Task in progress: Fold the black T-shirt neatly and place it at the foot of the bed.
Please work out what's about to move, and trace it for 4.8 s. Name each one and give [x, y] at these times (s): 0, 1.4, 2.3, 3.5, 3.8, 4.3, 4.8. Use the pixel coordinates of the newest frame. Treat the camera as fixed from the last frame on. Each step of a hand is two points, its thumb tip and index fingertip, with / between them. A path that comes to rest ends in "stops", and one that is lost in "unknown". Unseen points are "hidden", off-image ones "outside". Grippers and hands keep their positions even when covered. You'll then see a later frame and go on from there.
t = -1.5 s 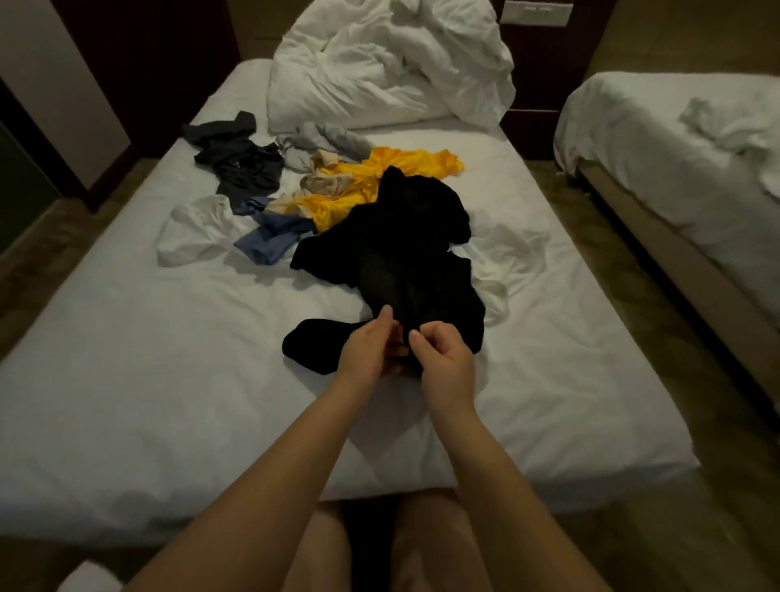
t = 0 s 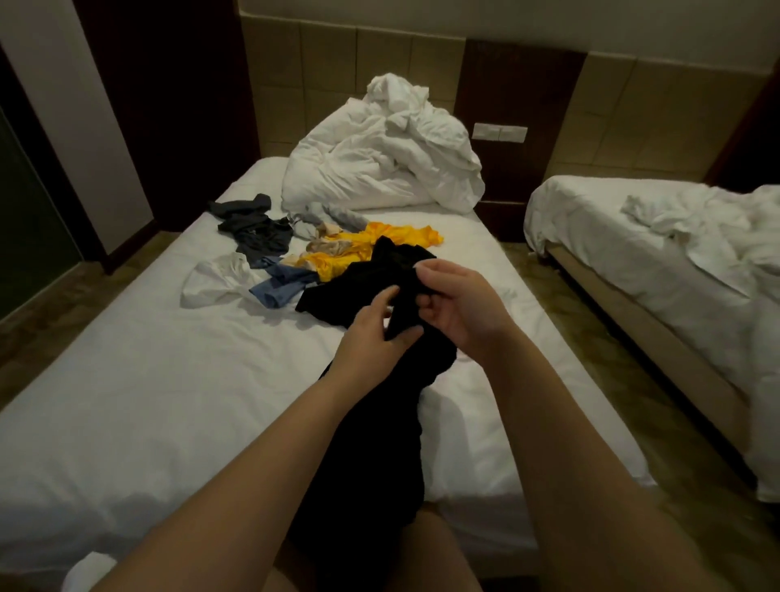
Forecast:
black T-shirt with smiley print: [372, 421] [353, 407] [367, 299] [333, 284] [328, 304] [357, 323] [336, 297]
left hand: [419, 320]/[406, 291] [342, 264]/[315, 296] [378, 97]/[380, 126] [289, 54]/[309, 73] [295, 120]/[309, 129] [210, 180]/[231, 195] [221, 103]/[237, 130]
right hand: [414, 269]/[409, 270] [422, 263]/[404, 288] [403, 90]/[405, 94] [422, 86]/[416, 92] [433, 61]/[417, 90] [480, 111]/[471, 134] [494, 58]/[478, 81]

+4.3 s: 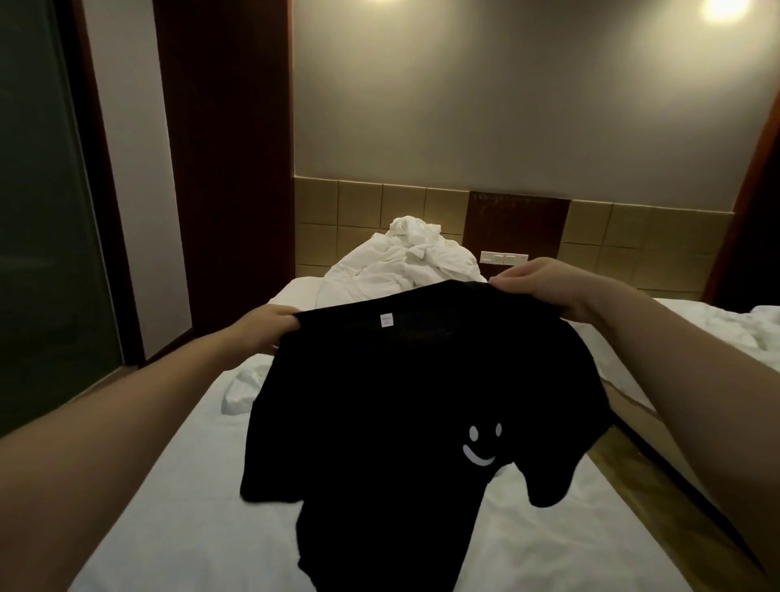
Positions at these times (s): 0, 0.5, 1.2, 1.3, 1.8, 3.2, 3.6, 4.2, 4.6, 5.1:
black T-shirt with smiley print: [402, 433] [386, 411] [425, 346] [425, 343] [427, 310] [401, 461] [402, 478] [392, 445] [394, 420] [432, 366]
left hand: [300, 320]/[312, 330] [320, 275]/[327, 291] [352, 161]/[360, 176] [373, 178]/[370, 192] [371, 136]/[364, 152] [398, 330]/[401, 337] [410, 327]/[411, 333] [402, 322]/[414, 319] [401, 302]/[412, 292] [393, 300]/[378, 324]
right hand: [490, 281]/[484, 292] [497, 249]/[486, 258] [561, 158]/[549, 168] [556, 162]/[546, 174] [558, 142]/[546, 157] [404, 340]/[398, 344] [412, 343]/[390, 337] [405, 313]/[403, 309] [409, 272]/[415, 268] [460, 180]/[447, 180]

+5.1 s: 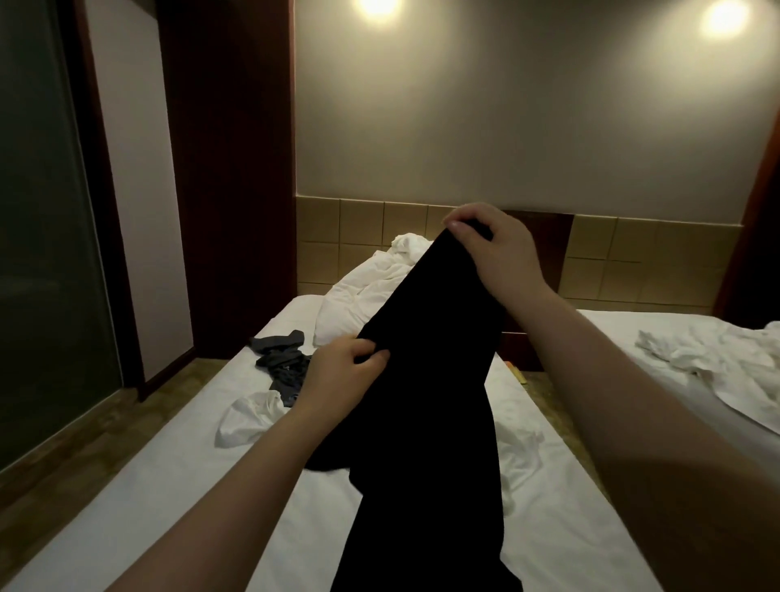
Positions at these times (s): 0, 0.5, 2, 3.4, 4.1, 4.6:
black T-shirt with smiley print: [427, 421] [442, 456] [443, 378] [404, 421] [410, 402] [422, 429]
left hand: [384, 345]/[368, 370] [386, 392]/[376, 414] [329, 271]/[324, 281] [333, 283]/[329, 275] [326, 264]/[319, 262] [300, 296]/[322, 285]
right hand: [454, 219]/[440, 218] [487, 243]/[480, 241] [493, 173]/[502, 169] [483, 275]/[478, 267] [493, 262]/[490, 249] [494, 269]/[475, 262]

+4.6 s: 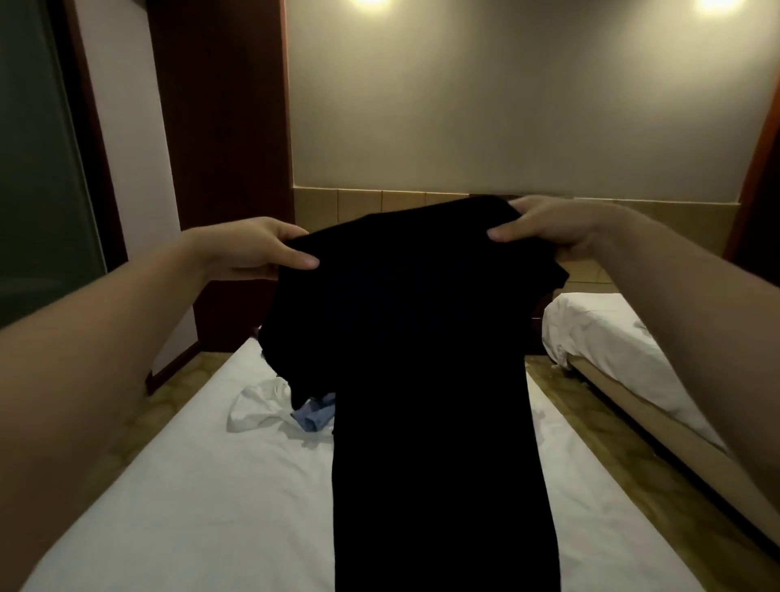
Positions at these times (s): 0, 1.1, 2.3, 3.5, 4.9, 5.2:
black T-shirt with smiley print: [427, 391] [408, 291] outside outside outside [417, 547]
left hand: [311, 268]/[328, 262] [333, 271]/[334, 267] outside outside outside [388, 535]/[390, 539]
right hand: [490, 240]/[472, 235] [470, 262]/[468, 258] outside outside outside [456, 504]/[450, 502]

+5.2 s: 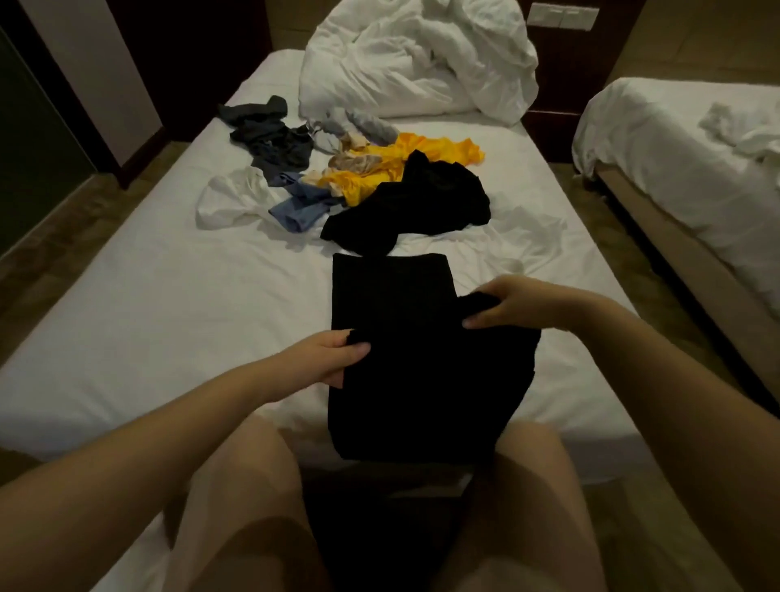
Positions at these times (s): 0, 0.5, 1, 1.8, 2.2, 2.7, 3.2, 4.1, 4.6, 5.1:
black T-shirt with smiley print: [414, 366] [403, 353] [400, 338] [401, 337] [401, 349] [395, 374] [392, 378] [392, 343] [392, 336] [501, 338]
left hand: [380, 357]/[383, 356] [340, 286]/[346, 293] [359, 335]/[343, 342] [337, 407]/[332, 408] [337, 425]/[339, 419] [314, 438]/[311, 439] [295, 426]/[293, 418] [346, 287]/[344, 289] [351, 312]/[325, 283] [455, 322]/[463, 294]
right hand: [466, 324]/[459, 322] [419, 272]/[436, 257] [443, 331]/[462, 311] [468, 392]/[476, 389] [482, 413]/[484, 414] [471, 454]/[475, 468] [471, 431]/[477, 418] [451, 296]/[446, 298] [432, 329]/[460, 305] [562, 329]/[596, 288]

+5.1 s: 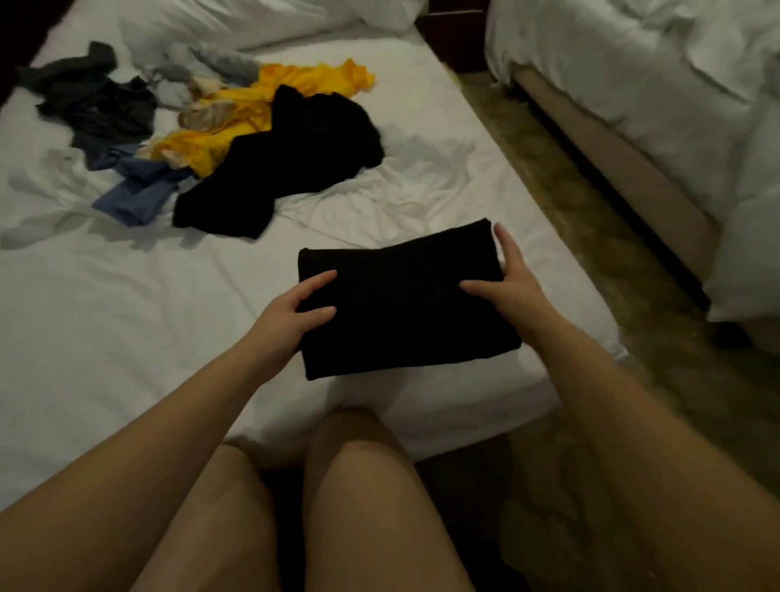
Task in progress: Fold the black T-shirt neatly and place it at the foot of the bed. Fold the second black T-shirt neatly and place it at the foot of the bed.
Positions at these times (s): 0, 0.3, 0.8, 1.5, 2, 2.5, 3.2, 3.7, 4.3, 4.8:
black T-shirt with smiley print: [405, 305] [487, 284] [489, 304] [509, 295] stops
black T-shirt: [292, 156] [292, 156] [292, 156] [292, 156] [292, 156] [290, 166] [279, 273] [234, 356] [194, 360] [265, 403]
left hand: [332, 307]/[337, 269] [440, 296]/[425, 256] [453, 293]/[431, 259] [346, 237]/[325, 218] [257, 230]/[250, 222] [265, 261]/[275, 278] [209, 398]/[213, 437] outside outside [137, 383]/[138, 378]
right hand: [461, 284]/[493, 224] [553, 262]/[585, 206] [507, 293]/[519, 262] [392, 226]/[404, 199] [263, 204]/[272, 194] [277, 222]/[279, 234] [279, 338]/[306, 309] [198, 448]/[155, 465] [255, 402]/[259, 413] [85, 399]/[104, 408]

